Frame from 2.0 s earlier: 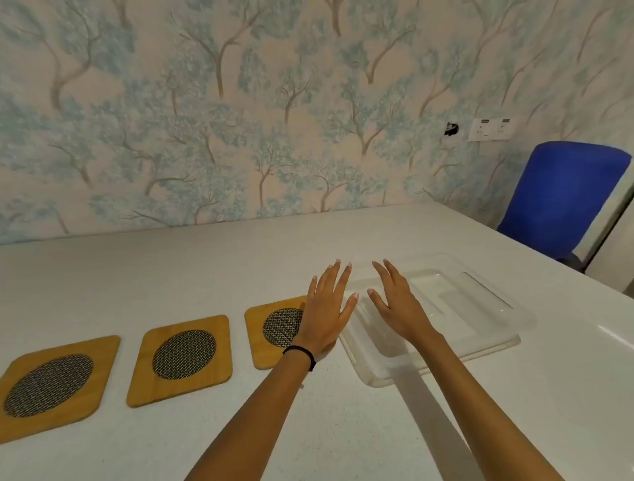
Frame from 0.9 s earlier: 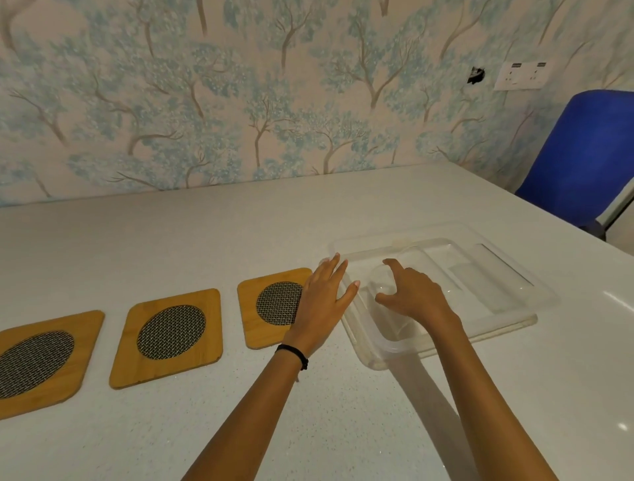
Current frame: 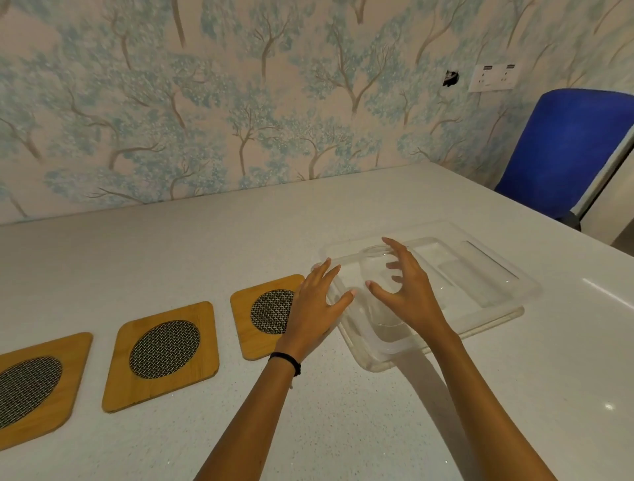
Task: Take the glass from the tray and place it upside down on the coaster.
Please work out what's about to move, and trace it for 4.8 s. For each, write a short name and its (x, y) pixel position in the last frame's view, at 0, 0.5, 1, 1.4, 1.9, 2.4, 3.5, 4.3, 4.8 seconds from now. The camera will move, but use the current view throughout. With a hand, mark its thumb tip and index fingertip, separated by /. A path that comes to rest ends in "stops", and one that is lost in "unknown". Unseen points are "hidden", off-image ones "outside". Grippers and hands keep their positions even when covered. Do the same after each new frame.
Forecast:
clear drinking glass: (432, 289) (432, 289) (432, 289) (432, 289) (432, 289) (433, 296) (452, 275) (432, 277) (436, 276)
right hand: (364, 281)/(383, 238) (370, 285)/(384, 242) (376, 286)/(386, 243) (439, 268)/(442, 251) (414, 289)/(430, 272) (410, 298)/(429, 272) (437, 259)/(456, 242) (447, 250)/(451, 241) (481, 282)/(501, 263)

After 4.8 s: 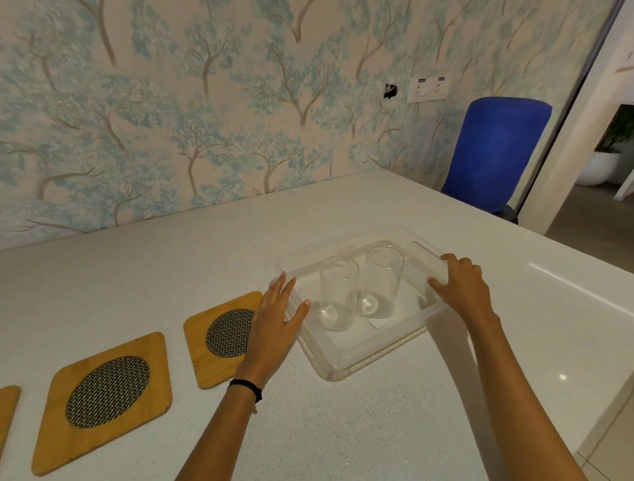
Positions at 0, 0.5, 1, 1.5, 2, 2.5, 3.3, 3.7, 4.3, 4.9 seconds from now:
clear drinking glass: (338, 294) (338, 294) (338, 294) (338, 294) (338, 294) (338, 294) (338, 294) (337, 293) (339, 281) (281, 263)
clear drinking glass: (424, 278) (424, 279) (424, 278) (425, 268) (421, 265) (421, 263) (425, 259) stops
left hand: (308, 301)/(294, 274) (313, 300)/(306, 275) (313, 300)/(303, 278) (312, 301)/(304, 279) (312, 301)/(305, 280) (312, 302)/(305, 281) (312, 303)/(312, 285) (302, 304)/(298, 282) (227, 347)/(217, 317) (222, 360)/(205, 323)
right hand: (428, 279)/(445, 260) (414, 288)/(435, 258) (412, 270)/(433, 247) (416, 246)/(430, 233) (412, 247)/(422, 235) (416, 250)/(420, 237) (335, 266)/(331, 248) (323, 281)/(325, 254) (325, 268)/(329, 243) (263, 246)/(268, 219)

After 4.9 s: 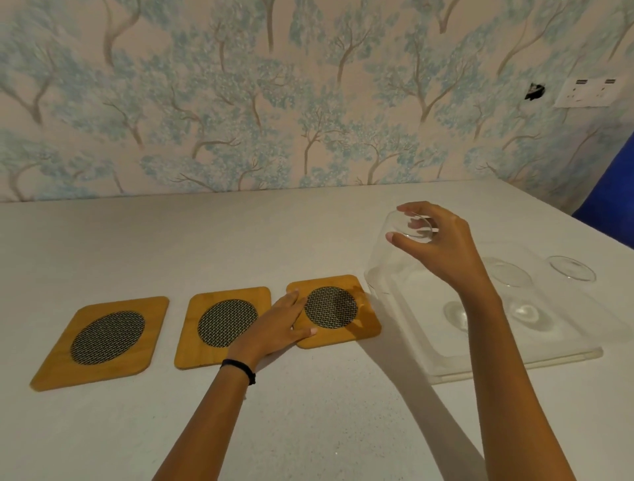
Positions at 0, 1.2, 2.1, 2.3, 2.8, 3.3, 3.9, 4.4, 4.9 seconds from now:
clear drinking glass: (398, 253) (330, 280) stops
clear drinking glass: (490, 294) (490, 294) hidden hidden hidden (522, 292) (485, 280) (405, 293) (290, 303)
left hand: (316, 328)/(305, 291) (316, 327)/(305, 291) (339, 314)/(332, 304) (384, 317)/(379, 299) (426, 321)/(412, 290) (428, 324)/(416, 291) (379, 335)/(375, 305) (283, 332)/(286, 309) (191, 346)/(190, 320)
right hand: (388, 232)/(396, 208) (315, 268)/(319, 243) (437, 246)/(430, 231) (466, 251)/(461, 236) (483, 279)/(479, 259) (476, 288)/(481, 261) (477, 268)/(486, 238) (394, 278)/(399, 244) (267, 290)/(275, 256)

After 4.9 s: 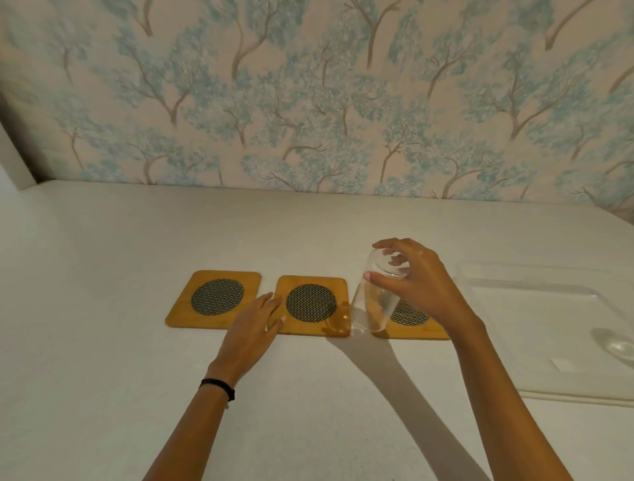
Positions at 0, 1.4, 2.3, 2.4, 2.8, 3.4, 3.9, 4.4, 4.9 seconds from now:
clear drinking glass: (378, 290) (309, 279) stops
clear drinking glass: (622, 334) (622, 334) (622, 334) (622, 334) (622, 334) (622, 334) outside outside (602, 300)
left hand: (284, 314)/(283, 294) (283, 317)/(281, 298) (373, 320)/(372, 329) (408, 331)/(409, 334) (504, 324)/(494, 297) (506, 320)/(492, 296) (502, 320)/(493, 297) (500, 326)/(487, 294) (455, 335)/(452, 309)
right hand: (364, 274)/(371, 247) (291, 268)/(295, 244) (423, 276)/(417, 264) (455, 275)/(447, 265) (610, 295)/(596, 286) outside outside outside (609, 292)/outside

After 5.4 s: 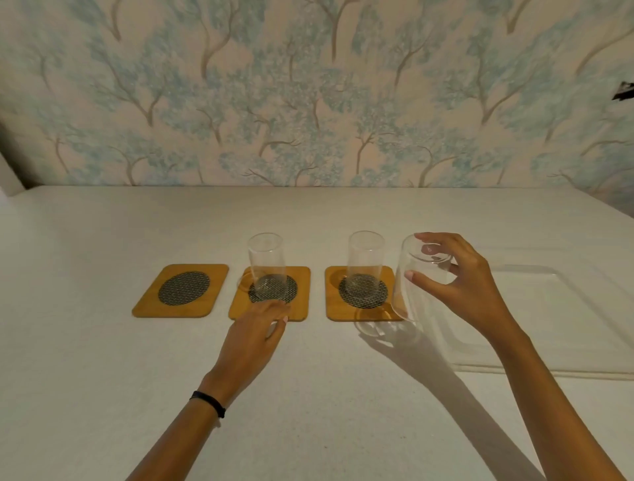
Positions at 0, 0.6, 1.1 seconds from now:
clear drinking glass: (418, 278) (274, 273) (185, 263)
left hand: (284, 317)/(291, 307) (167, 311)/(172, 295) (141, 307)/(142, 290)
right hand: (407, 275)/(415, 235) (264, 272)/(265, 231) (172, 257)/(179, 225)

